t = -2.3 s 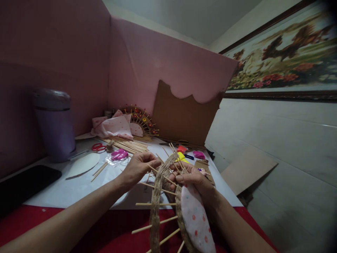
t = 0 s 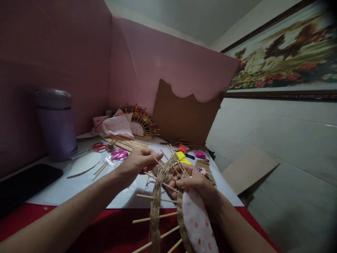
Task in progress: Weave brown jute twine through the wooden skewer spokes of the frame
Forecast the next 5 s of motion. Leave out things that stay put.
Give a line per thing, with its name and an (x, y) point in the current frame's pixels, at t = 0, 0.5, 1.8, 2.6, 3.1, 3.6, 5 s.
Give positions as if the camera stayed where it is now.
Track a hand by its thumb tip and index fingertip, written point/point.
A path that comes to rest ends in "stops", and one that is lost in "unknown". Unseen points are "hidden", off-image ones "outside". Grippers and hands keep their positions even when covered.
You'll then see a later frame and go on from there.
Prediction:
semicircular skewer frame with pink dotted fabric: (184, 215) (184, 215) (187, 218) (189, 221) (188, 222) (188, 221) (189, 219)
brown jute twine strand: (162, 156) (160, 158) (163, 164) (159, 159) (158, 160) (155, 160) (162, 165)
left hand: (163, 155)/(153, 165) (162, 158)/(156, 165) (164, 164)/(160, 164) (161, 155)/(155, 158) (161, 156)/(154, 160) (157, 155)/(149, 157) (162, 168)/(165, 164)
right hand: (179, 186)/(172, 174) (175, 185)/(172, 176) (176, 191)/(172, 180) (180, 186)/(174, 176) (179, 186)/(174, 176) (180, 187)/(174, 177) (181, 179)/(177, 170)

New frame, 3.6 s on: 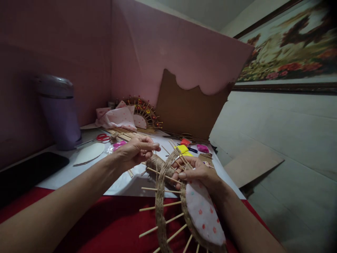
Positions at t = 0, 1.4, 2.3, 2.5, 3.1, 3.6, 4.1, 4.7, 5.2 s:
semicircular skewer frame with pink dotted fabric: (190, 209) (190, 208) (188, 206) (188, 205) stops
brown jute twine strand: (157, 151) (164, 156) (165, 156) (166, 154) (165, 153) (165, 152) (162, 156) stops
left hand: (160, 146)/(151, 147) (164, 159)/(167, 155) (164, 161)/(169, 160) (163, 160)/(168, 160) (163, 160)/(166, 156) (167, 156)/(166, 154) (161, 157)/(163, 155) stops
right hand: (182, 177)/(176, 168) (184, 170)/(179, 161) stops

